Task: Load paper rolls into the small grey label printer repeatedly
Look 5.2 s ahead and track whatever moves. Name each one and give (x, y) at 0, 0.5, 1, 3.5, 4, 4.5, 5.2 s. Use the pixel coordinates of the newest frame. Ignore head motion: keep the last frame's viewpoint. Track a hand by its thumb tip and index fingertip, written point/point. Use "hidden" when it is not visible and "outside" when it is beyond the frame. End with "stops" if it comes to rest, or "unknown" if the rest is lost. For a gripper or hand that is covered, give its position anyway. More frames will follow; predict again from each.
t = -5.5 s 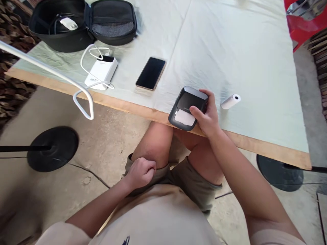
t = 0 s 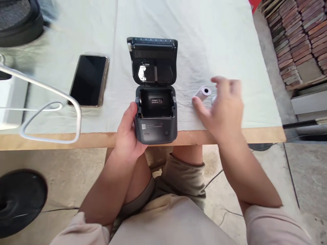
white paper roll with wide core: hidden hidden hidden hidden (222, 102) (224, 98) (225, 110)
white paper roll with narrow core: (202, 95) (209, 84) (161, 108) (166, 118) (180, 115) (192, 113) (192, 113)
left hand: (134, 93)/(153, 101) (138, 95)/(153, 109) (146, 103)/(156, 102) (150, 104)/(157, 106) (142, 98)/(153, 106) (141, 96)/(158, 101) (141, 99)/(154, 104)
right hand: (199, 101)/(211, 84) (197, 97)/(207, 62) (166, 103)/(169, 110) (173, 117)/(167, 99) unknown

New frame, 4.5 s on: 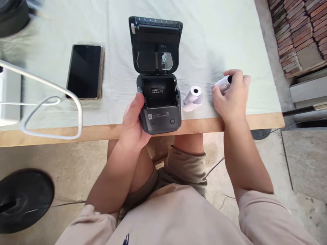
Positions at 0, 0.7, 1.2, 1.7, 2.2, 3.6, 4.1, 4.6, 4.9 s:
small grey label printer: (159, 102) (161, 104) (161, 107) (160, 105) (162, 105) (164, 107) (163, 104) stops
white paper roll with wide core: (224, 84) (227, 89) (164, 99) (155, 108) hidden (168, 107) (238, 95) (224, 89) (224, 89)
left hand: (141, 82)/(158, 87) (140, 88)/(154, 91) (152, 93)/(156, 93) (160, 110)/(155, 96) (158, 110)/(157, 91) (155, 95)/(158, 93) (149, 86)/(159, 95) (140, 88)/(157, 91) (146, 90)/(155, 91)
right hand: (211, 85)/(223, 74) (213, 100)/(238, 67) (173, 100)/(167, 98) (183, 91)/(180, 71) unknown

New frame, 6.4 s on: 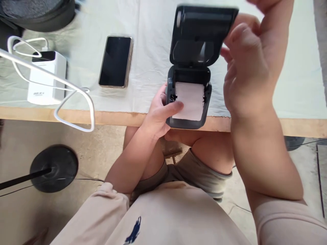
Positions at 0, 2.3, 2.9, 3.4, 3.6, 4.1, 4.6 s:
white paper roll with wide core: (258, 84) (258, 84) (251, 86) (282, 78) (224, 76) (190, 92) (193, 98)
white paper roll with narrow core: (189, 98) (224, 92) (222, 89) stops
left hand: (188, 99)/(182, 87) (168, 76)/(181, 79) (162, 76)/(183, 75) (162, 77)/(184, 76) (174, 78)/(185, 76) (185, 77)/(185, 84) (195, 101)/(184, 85)
right hand: (208, 45)/(209, 10) (206, 102)/(216, 84) (235, 88)/(258, 71) (260, 90)/(302, 51) (214, 97)/(222, 54) (192, 96)/(190, 100) (228, 71)/(234, 16)

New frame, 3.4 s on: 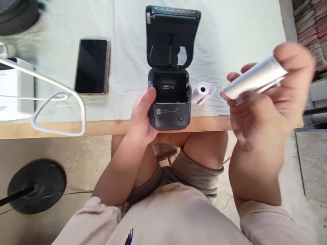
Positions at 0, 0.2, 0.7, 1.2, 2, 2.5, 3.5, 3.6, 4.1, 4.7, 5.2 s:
small grey label printer: (170, 97) (170, 98) (168, 102) (172, 100) (175, 105) (179, 108) (176, 102) (173, 104) (174, 101) (174, 100) (175, 105)
white paper roll with wide core: (254, 79) (198, 81) (170, 97) (174, 103) hidden hidden hidden (260, 97) (229, 88) stops
white paper roll with narrow core: (202, 93) (202, 93) (202, 93) (202, 93) (202, 93) (202, 93) (202, 93) (202, 93) (202, 93) (220, 87) (180, 96)
left hand: (143, 83)/(164, 81) (154, 83)/(165, 81) (162, 83)/(165, 89) (175, 107)/(164, 90) (167, 96)/(169, 89) (163, 86)/(170, 91) (160, 83)/(168, 88) (157, 80)/(167, 87) (151, 75)/(167, 86) (152, 73)/(167, 86) (162, 83)/(169, 84)
right hand: (236, 92)/(268, 54) (192, 102)/(191, 61) (173, 101)/(173, 105) (201, 76)/(199, 21) (183, 117)/(194, 75) (180, 122)/(174, 81) unknown

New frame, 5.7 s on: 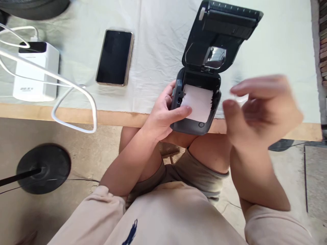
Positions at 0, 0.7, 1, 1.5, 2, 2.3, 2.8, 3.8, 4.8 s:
small grey label printer: (196, 99) (194, 96) (197, 96) (198, 99) (198, 98) (196, 100) (192, 95) (191, 95) (194, 102)
white paper roll with wide core: (241, 98) (241, 98) (241, 98) (241, 98) hidden hidden hidden (278, 84) (212, 92)
white paper roll with narrow core: (197, 102) (196, 103) (197, 102) (198, 102) (200, 101) (199, 102) (244, 99) (222, 97) (222, 97)
left hand: (198, 104)/(186, 81) (199, 112)/(169, 64) (197, 106)/(178, 64) (172, 81)/(190, 81) (178, 77)/(192, 83) (187, 82)/(195, 74) (170, 78)/(185, 71) (169, 78)/(190, 71) (186, 82)/(191, 86)
right hand: (219, 102)/(217, 99) (260, 47)/(256, 14) (205, 98)/(215, 64) (216, 104)/(223, 72) (273, 55)/(267, 86) (201, 98)/(200, 87) (236, 102)/(239, 89) (256, 95)/(291, 72) (210, 98)/(202, 90)

